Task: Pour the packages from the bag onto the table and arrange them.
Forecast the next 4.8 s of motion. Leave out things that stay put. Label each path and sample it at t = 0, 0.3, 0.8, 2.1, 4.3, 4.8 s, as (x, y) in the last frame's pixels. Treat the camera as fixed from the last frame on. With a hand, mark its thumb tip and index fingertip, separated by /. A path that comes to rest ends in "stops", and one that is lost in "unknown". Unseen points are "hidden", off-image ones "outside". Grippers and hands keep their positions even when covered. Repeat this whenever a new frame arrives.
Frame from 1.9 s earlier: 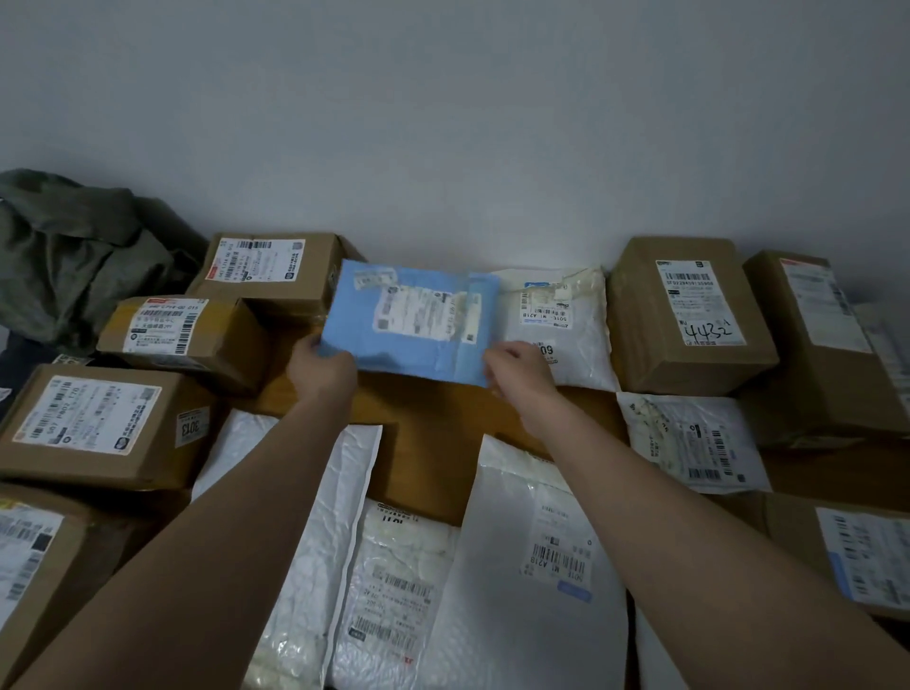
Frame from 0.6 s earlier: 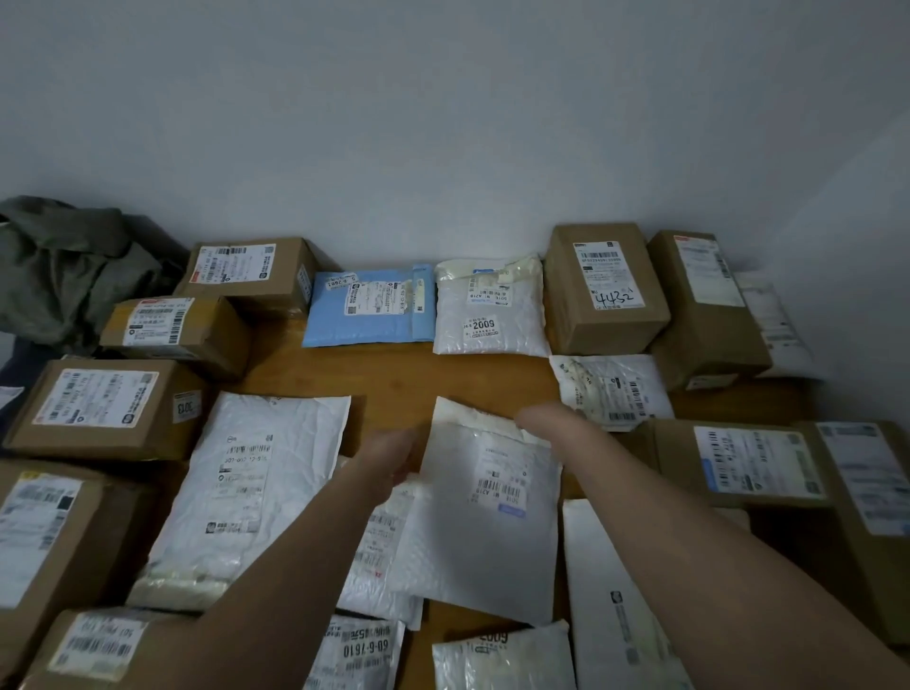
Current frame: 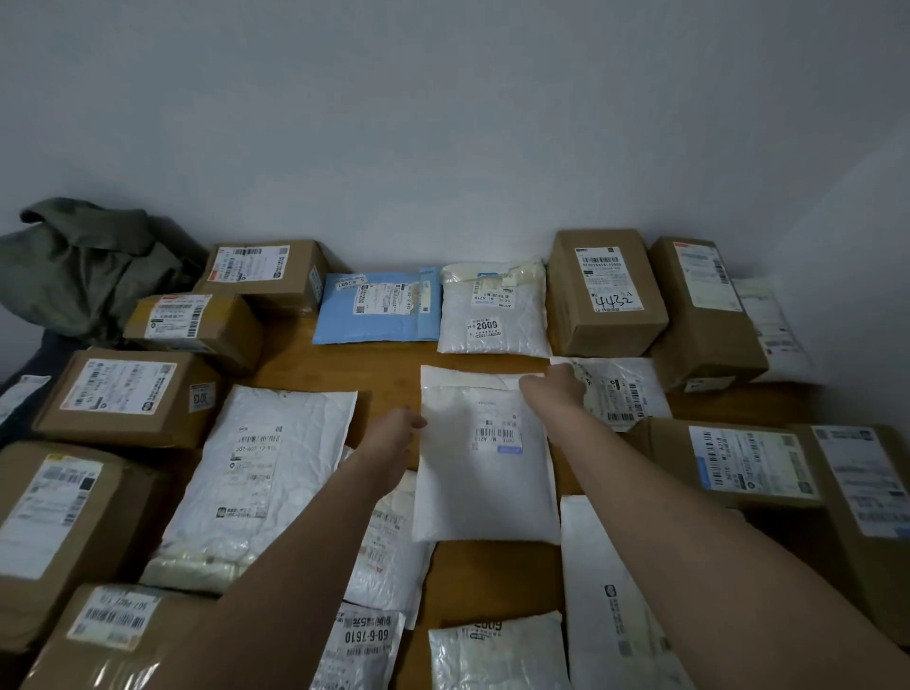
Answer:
white mailer with blue-striped label: (485, 452) (485, 455) (484, 429) (462, 447) stops
large white mailer with yellowish seal: (260, 481) (260, 481) (260, 481) (260, 481) (246, 475) (284, 452)
small white bubble mailer: (388, 541) (388, 541) (388, 541) (384, 521) (426, 434) (483, 423)
left hand: (423, 428)/(425, 419) (437, 449)/(435, 445) (416, 438)/(416, 420) (321, 525)/(326, 529) (291, 481)/(278, 491) (273, 476)/(235, 489)
right hand: (525, 384)/(551, 373) (509, 429)/(521, 431) (528, 414)/(527, 411) (429, 533)/(434, 525) (439, 500)/(435, 485) (497, 460)/(527, 439)

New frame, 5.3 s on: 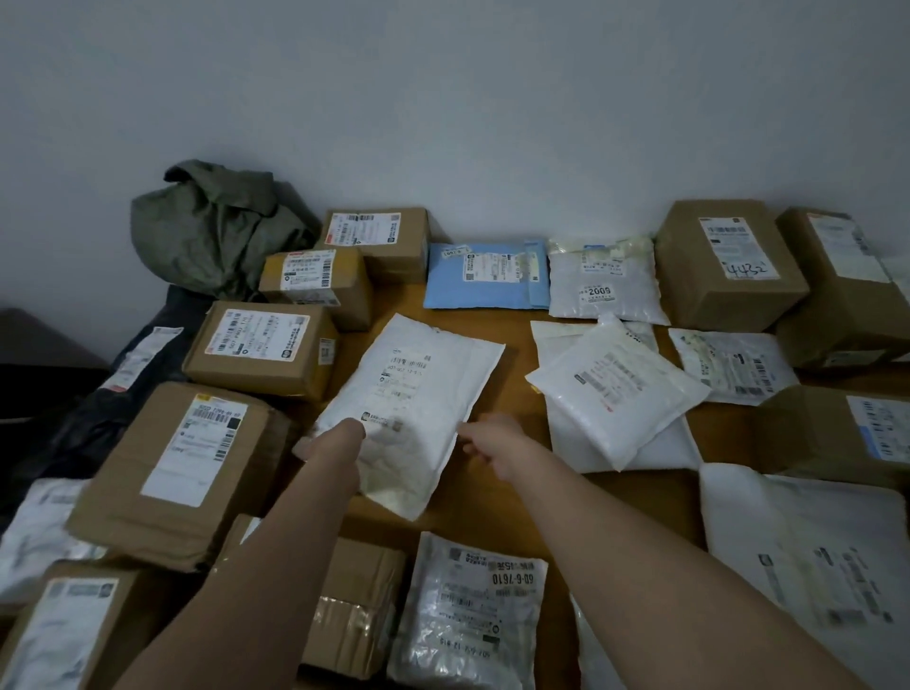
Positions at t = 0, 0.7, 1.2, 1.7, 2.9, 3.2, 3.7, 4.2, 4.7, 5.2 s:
large white mailer with yellowish seal: (405, 407) (428, 428) (442, 379) (447, 377) (435, 392) stops
small white bubble mailer: (617, 388) (617, 388) (617, 388) (610, 380) (425, 470) (426, 472) (452, 477) (453, 478) (465, 522) (501, 571)
small glossy mailer marked 1610: (471, 615) (471, 615) (471, 615) (471, 615) (471, 615) (467, 614) (540, 560) (549, 547) (533, 480) (561, 458)
left hand: (363, 429)/(340, 439) (373, 429)/(359, 434) (357, 369)/(332, 363) (419, 423)/(399, 422) (380, 454)/(373, 460) (390, 460)/(373, 458) (403, 486)/(404, 478) (397, 471)/(399, 469) (420, 497)/(431, 489) (458, 492)/(472, 457)
right hand: (456, 431)/(461, 434) (512, 432)/(537, 414) (525, 400)/(535, 398) (607, 417)/(636, 431) (508, 487)/(518, 476) (511, 566)/(518, 538) (569, 496)/(562, 498) (594, 479)/(577, 482) (599, 453)/(574, 447) (629, 450)/(619, 445)

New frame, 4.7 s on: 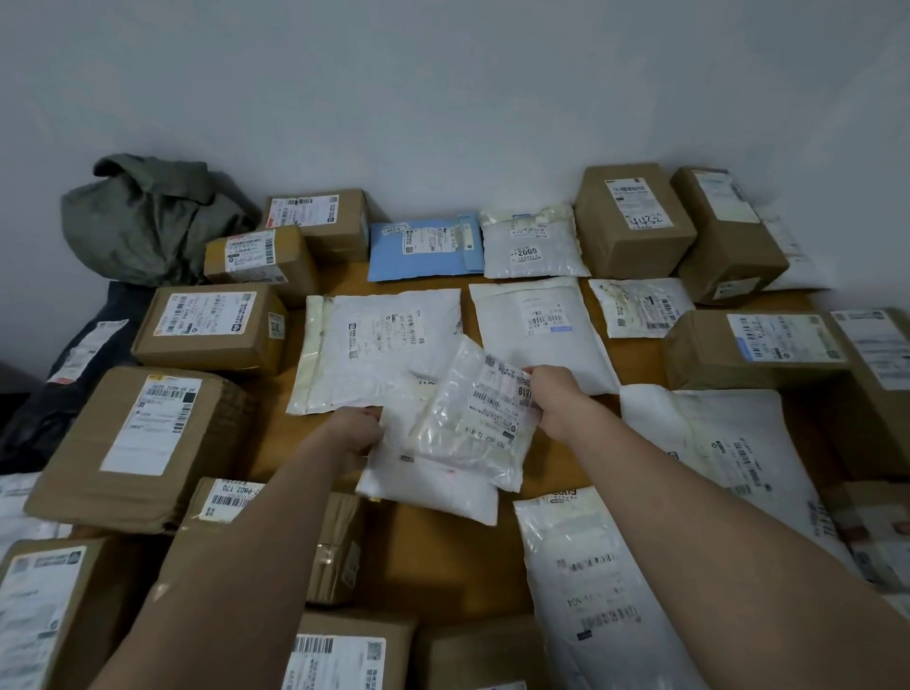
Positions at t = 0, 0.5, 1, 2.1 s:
small white bubble mailer: (419, 458) (455, 495) (458, 525) (456, 526)
small glossy mailer marked 1610: (476, 413) (500, 393) (544, 377) (562, 438)
left hand: (377, 441)/(387, 434) (411, 433)/(422, 403) (403, 433)/(418, 442) (408, 434)/(431, 436)
right hand: (531, 382)/(509, 379) (555, 376)/(549, 376) (618, 370)/(600, 364) (597, 366)/(592, 363)

